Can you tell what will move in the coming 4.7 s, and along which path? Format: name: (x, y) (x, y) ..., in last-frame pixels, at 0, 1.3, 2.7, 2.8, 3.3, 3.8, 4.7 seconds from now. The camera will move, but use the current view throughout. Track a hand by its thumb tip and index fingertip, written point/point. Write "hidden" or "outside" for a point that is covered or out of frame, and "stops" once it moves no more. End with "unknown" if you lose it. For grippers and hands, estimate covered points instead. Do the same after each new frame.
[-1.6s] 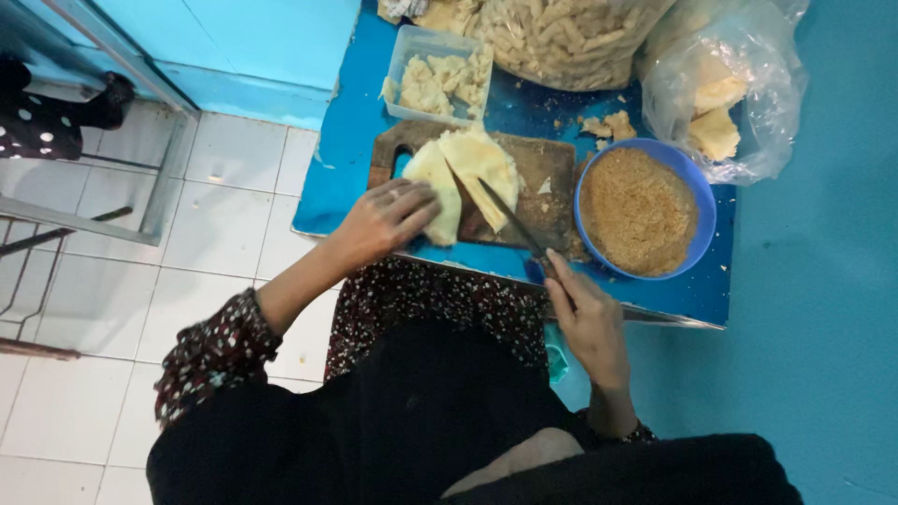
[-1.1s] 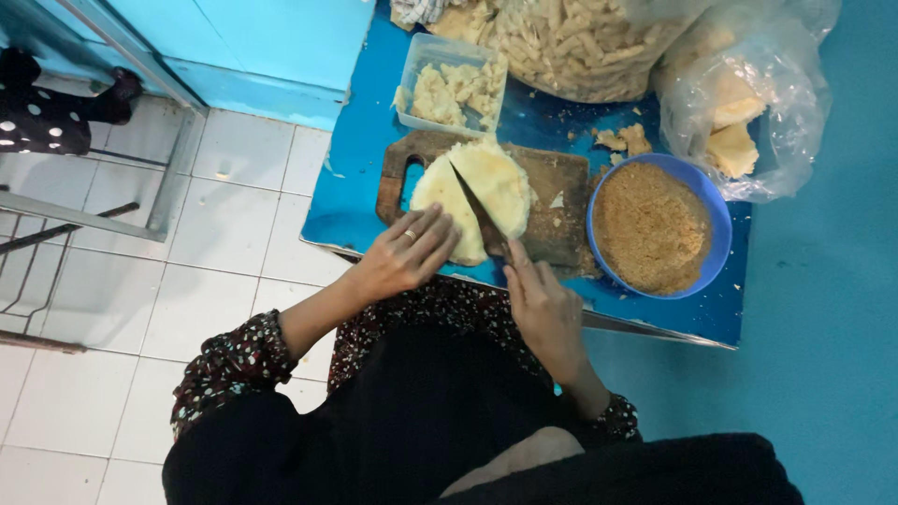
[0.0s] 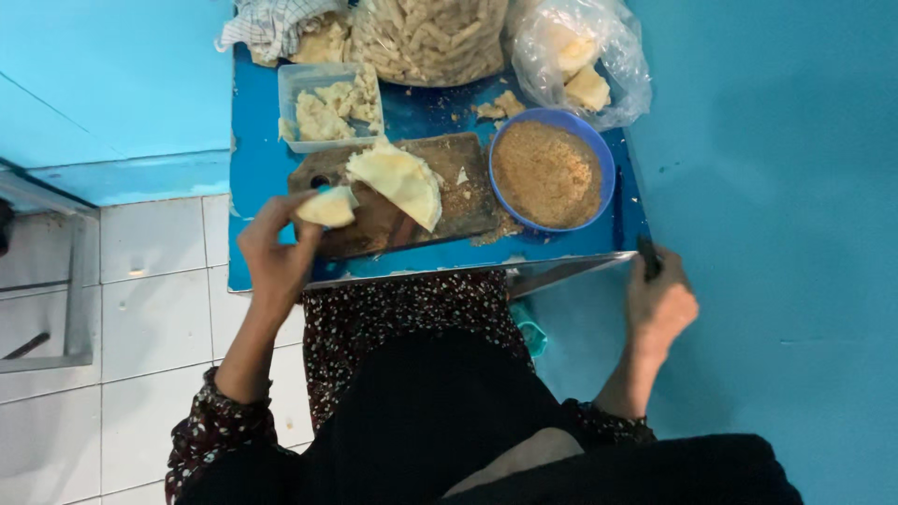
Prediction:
kitchen knife with dark handle: (647, 254) (611, 231) stops
pale yellow dough piece: (327, 208) (431, 294) (391, 210) (392, 210) (401, 220) (389, 226) (388, 229)
pale yellow dough piece: (400, 181) (400, 181) (405, 164) (404, 161) (396, 128) (376, 201) (378, 208)
left hand: (315, 218)/(311, 196) (404, 292)/(395, 234) (352, 259)/(365, 228) (354, 259)/(365, 228) (419, 187)/(365, 95) (340, 224)/(354, 197) (357, 266)/(357, 215)
right hand: (638, 255)/(656, 246) (455, 301)/(430, 255) (450, 201)/(443, 189) (447, 186)/(441, 171) (424, 96)/(418, 74) (422, 206)/(413, 199) (435, 237)/(417, 209)

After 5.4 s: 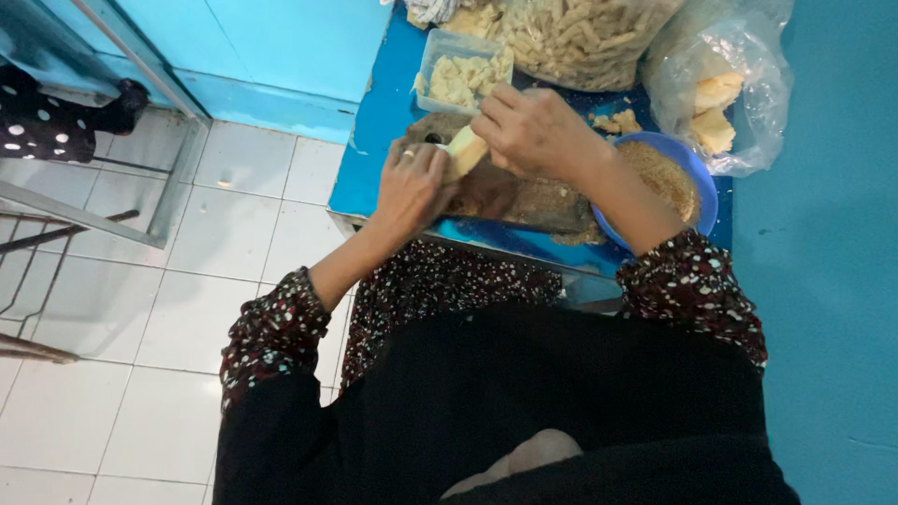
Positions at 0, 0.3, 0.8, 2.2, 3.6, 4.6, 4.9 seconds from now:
kitchen knife with dark handle: (690, 273) (690, 273) (690, 273) (516, 209) (503, 217) (493, 205) (495, 210)
pale yellow dough piece: (464, 154) (474, 131) (485, 179) (477, 187) (470, 204) (458, 210) (462, 204)
pale yellow dough piece: (467, 146) (475, 119) (489, 168) (507, 177) (513, 189) stops
left hand: (457, 183)/(443, 158) (435, 168)/(445, 137) (437, 220)/(449, 186) (445, 199)/(445, 181) (479, 193)/(495, 192) (439, 214)/(495, 192) (443, 209)/(499, 184)
right hand: (499, 143)/(495, 129) (521, 137)/(516, 127) (560, 197)/(552, 177) (527, 267)/(535, 233) (504, 276)/(517, 234) (494, 247)/(499, 209) (502, 268)/(506, 232)

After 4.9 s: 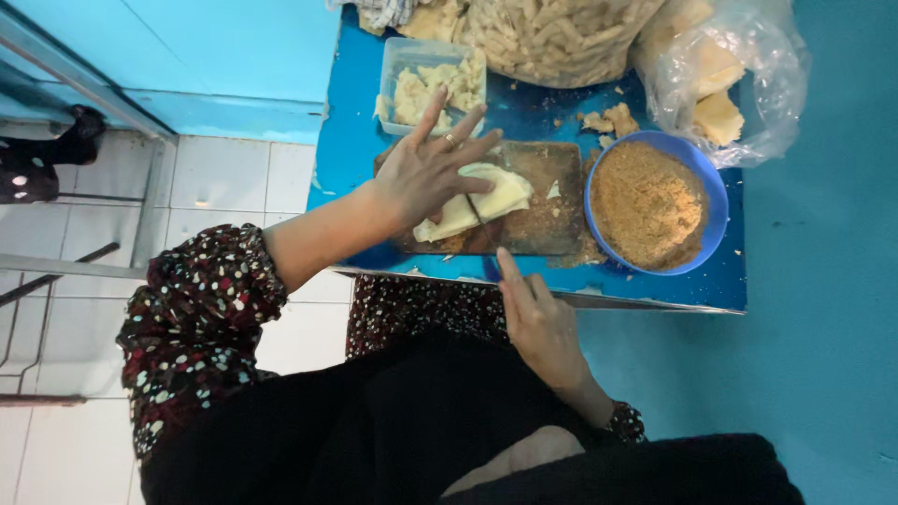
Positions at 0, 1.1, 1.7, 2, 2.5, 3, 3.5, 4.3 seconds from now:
kitchen knife with dark handle: (484, 227) (484, 222) (789, 331) (701, 265) (691, 284) stops
pale yellow dough piece: (449, 215) (449, 196) (445, 179) (445, 179) (450, 176) (366, 170) (418, 170) (422, 197)
pale yellow dough piece: (500, 191) (497, 171) (488, 169) (488, 169) (488, 169) (475, 166) (458, 169) (702, 90)
left hand: (430, 220)/(487, 188) (440, 183)/(477, 166) (429, 185)/(411, 147) (433, 190)/(405, 175) (450, 202)/(422, 171) (367, 174)/(345, 147) (417, 172)/(407, 140) (418, 201)/(409, 165)
right hand: (498, 282)/(499, 245) (496, 268)/(498, 230) (761, 349)/(798, 343) (680, 265)/(706, 260) (708, 236)/(742, 211) (471, 174)/(482, 107) (446, 194)/(448, 130) (685, 95)/(722, 57)

